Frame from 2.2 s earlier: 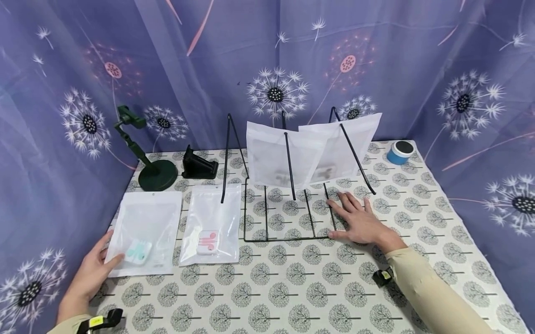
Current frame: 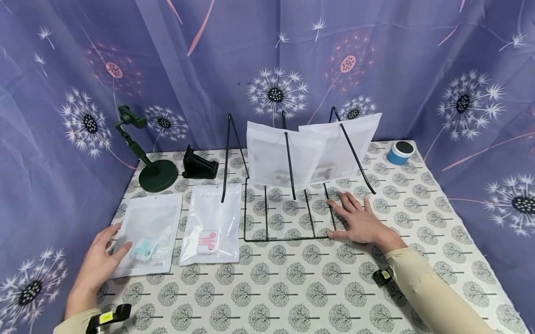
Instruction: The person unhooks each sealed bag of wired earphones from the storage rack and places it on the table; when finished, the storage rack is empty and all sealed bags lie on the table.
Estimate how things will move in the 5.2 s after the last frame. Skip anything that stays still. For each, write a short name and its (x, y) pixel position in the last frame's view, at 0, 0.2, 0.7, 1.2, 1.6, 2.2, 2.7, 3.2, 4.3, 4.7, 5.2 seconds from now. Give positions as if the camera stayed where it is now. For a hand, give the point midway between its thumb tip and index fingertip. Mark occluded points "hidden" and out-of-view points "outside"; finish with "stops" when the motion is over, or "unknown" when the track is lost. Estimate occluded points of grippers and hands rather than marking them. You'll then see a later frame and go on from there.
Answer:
left hand: (127, 232) (136, 227) (159, 212) (182, 204) (200, 203) (222, 204) (238, 207) (245, 214) (249, 221) unknown

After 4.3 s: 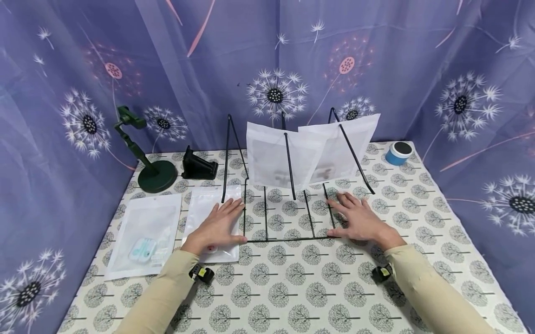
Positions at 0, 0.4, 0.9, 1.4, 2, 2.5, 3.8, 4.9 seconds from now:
right hand: (330, 216) (328, 204) (321, 191) (315, 186) (309, 183) (304, 178) (295, 180) (295, 183)

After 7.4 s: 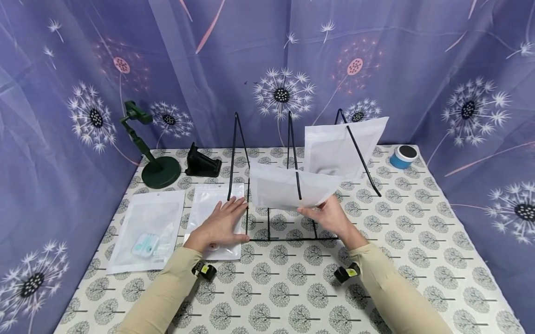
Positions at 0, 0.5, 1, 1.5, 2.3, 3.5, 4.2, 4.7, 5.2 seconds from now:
sealed bag with white earphones: (292, 187) (293, 193) (293, 198) (294, 201) (296, 208) (325, 219) (344, 218) (353, 215) (364, 208)
right hand: (300, 198) (302, 203) (302, 206) (302, 210) (303, 216) (328, 226) (345, 227) (354, 226) (369, 225)

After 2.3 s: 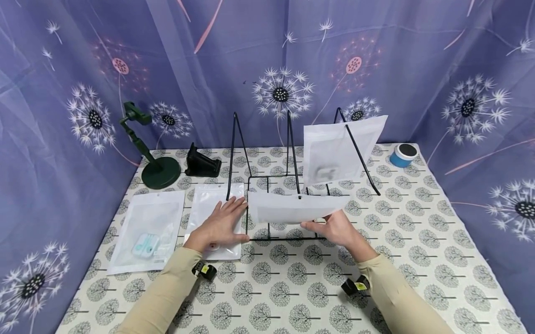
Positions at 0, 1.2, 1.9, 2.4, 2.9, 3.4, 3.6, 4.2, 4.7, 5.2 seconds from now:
sealed bag with white earphones: (295, 208) (324, 218) (344, 217) (353, 214) (364, 207) (373, 201) (378, 201) (376, 208) stops
right hand: (303, 215) (328, 225) (345, 226) (354, 225) (369, 224) (381, 221) (385, 221) (397, 220) (399, 215) (400, 209)

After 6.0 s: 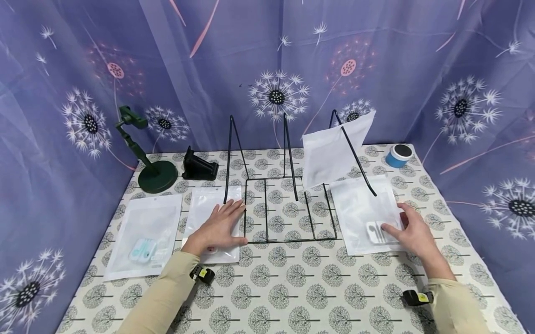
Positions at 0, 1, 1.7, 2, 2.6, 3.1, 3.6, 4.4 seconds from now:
right hand: (392, 214) (392, 210) (381, 188) (374, 180) (367, 167) (361, 159) (353, 161) (347, 168)

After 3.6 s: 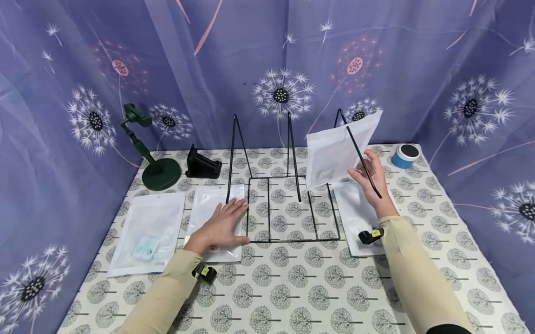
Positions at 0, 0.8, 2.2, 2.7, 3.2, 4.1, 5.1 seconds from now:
sealed bag with white earphones: (339, 151) (338, 154) (343, 165) (346, 169) (349, 175) (354, 183) (358, 195)
right hand: (358, 161) (352, 168) (358, 182) (361, 186) (364, 188) (367, 196) (371, 205)

